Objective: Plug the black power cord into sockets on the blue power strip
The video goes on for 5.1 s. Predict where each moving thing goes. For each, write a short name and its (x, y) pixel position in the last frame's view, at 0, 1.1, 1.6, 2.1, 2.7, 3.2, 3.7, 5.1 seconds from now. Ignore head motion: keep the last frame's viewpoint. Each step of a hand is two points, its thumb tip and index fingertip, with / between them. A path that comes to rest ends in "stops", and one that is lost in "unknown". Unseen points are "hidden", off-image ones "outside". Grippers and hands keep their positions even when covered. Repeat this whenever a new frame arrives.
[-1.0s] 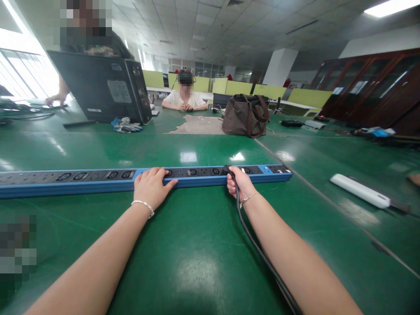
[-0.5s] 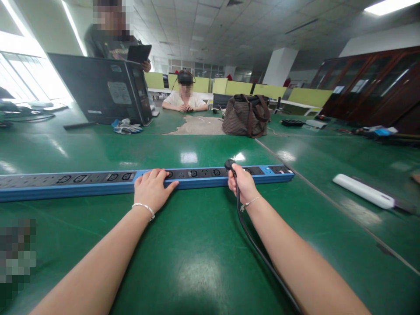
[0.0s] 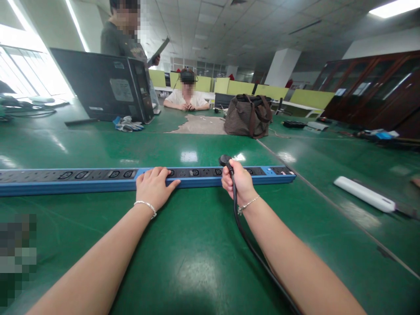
black power cord: (240, 227) (186, 227) (185, 228) (183, 228) (193, 227) (183, 228) hidden (184, 227)
right hand: (230, 161)/(228, 171) (186, 170)/(181, 179) unknown

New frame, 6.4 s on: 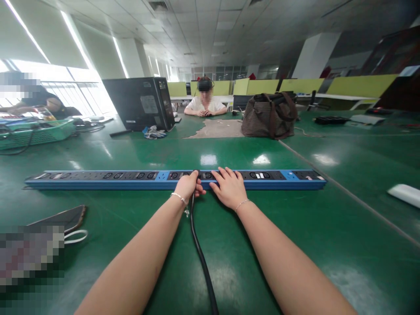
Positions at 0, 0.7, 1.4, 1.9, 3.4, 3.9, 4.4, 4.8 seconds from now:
black power cord: (193, 229) (194, 227) (138, 230) (141, 234) (147, 242) (146, 239) (146, 239) (144, 234)
left hand: (198, 172)/(201, 182) (197, 167)/(200, 178) (152, 170)/(152, 179) (158, 170)/(158, 180) (161, 172)/(162, 183) (163, 171)/(159, 181) (162, 172)/(160, 181) (162, 173)/(163, 180)

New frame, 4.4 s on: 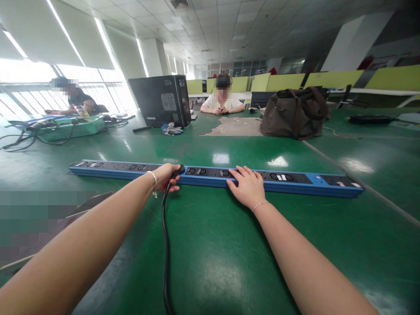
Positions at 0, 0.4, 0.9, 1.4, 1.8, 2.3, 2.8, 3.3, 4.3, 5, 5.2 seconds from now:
black power cord: (165, 227) (164, 223) (164, 220) (161, 217) (121, 221) (122, 223) (122, 227) (126, 229) (124, 230) (130, 227) (133, 226)
left hand: (180, 167)/(179, 175) (181, 168)/(181, 174) (180, 165)/(180, 175) (153, 150)/(156, 158) (142, 157)/(140, 164) (145, 162)/(142, 169) (150, 165)/(145, 165) (151, 167)/(146, 170) (151, 167)/(147, 171) unknown

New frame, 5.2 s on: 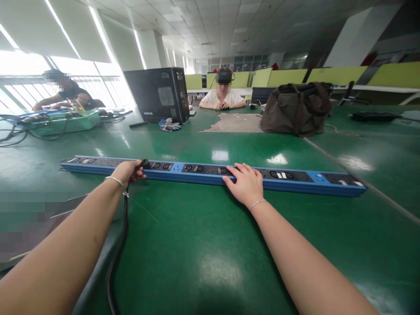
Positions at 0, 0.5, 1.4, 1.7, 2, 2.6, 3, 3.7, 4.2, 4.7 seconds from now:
black power cord: (127, 225) (132, 223) (156, 223) (156, 224) (156, 224) (157, 229) (158, 228) (158, 225) (156, 220) (165, 216)

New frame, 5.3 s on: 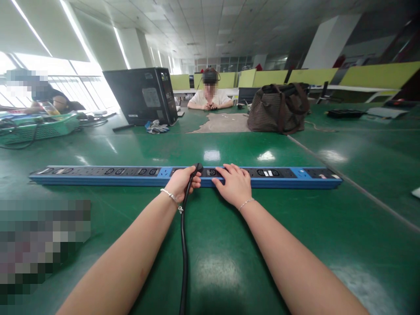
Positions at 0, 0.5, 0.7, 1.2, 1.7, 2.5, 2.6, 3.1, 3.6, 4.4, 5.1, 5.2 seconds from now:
black power cord: (182, 227) (189, 230) (190, 231) (192, 234) (191, 233) (192, 231) (192, 231) (193, 230) (192, 230) (191, 230) (263, 229) (262, 229)
left hand: (195, 168)/(200, 175) (200, 168)/(203, 177) (201, 168)/(205, 180) (189, 166)/(189, 178) (186, 174)/(189, 171) stops
right hand: (214, 178)/(216, 170) (212, 181)/(210, 165) (206, 186)/(198, 168) (201, 184)/(196, 168) (196, 177)/(197, 171) (198, 177)/(197, 171) (198, 177)/(197, 170) (202, 174)/(198, 166) (199, 173)/(198, 166) (198, 169)/(197, 162) (252, 168)/(249, 160) (250, 169)/(247, 161)

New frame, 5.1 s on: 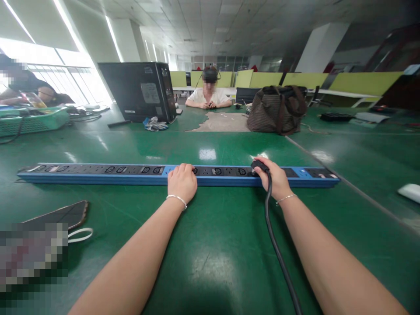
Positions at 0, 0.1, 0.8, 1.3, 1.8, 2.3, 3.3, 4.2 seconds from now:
black power cord: (269, 227) (268, 228) (262, 231) (263, 229) (261, 230) (263, 231) (314, 235) (315, 238)
left hand: (192, 172)/(194, 171) (192, 172)/(194, 171) (192, 173)/(194, 171) (192, 173)/(194, 171) (205, 176)/(203, 168) unknown
right hand: (257, 168)/(254, 160) (256, 169)/(253, 161) (254, 174)/(251, 166) (254, 172)/(252, 166) (254, 172)/(252, 164) (254, 171)/(255, 165) (301, 159)/(290, 158) (291, 171)/(289, 165)

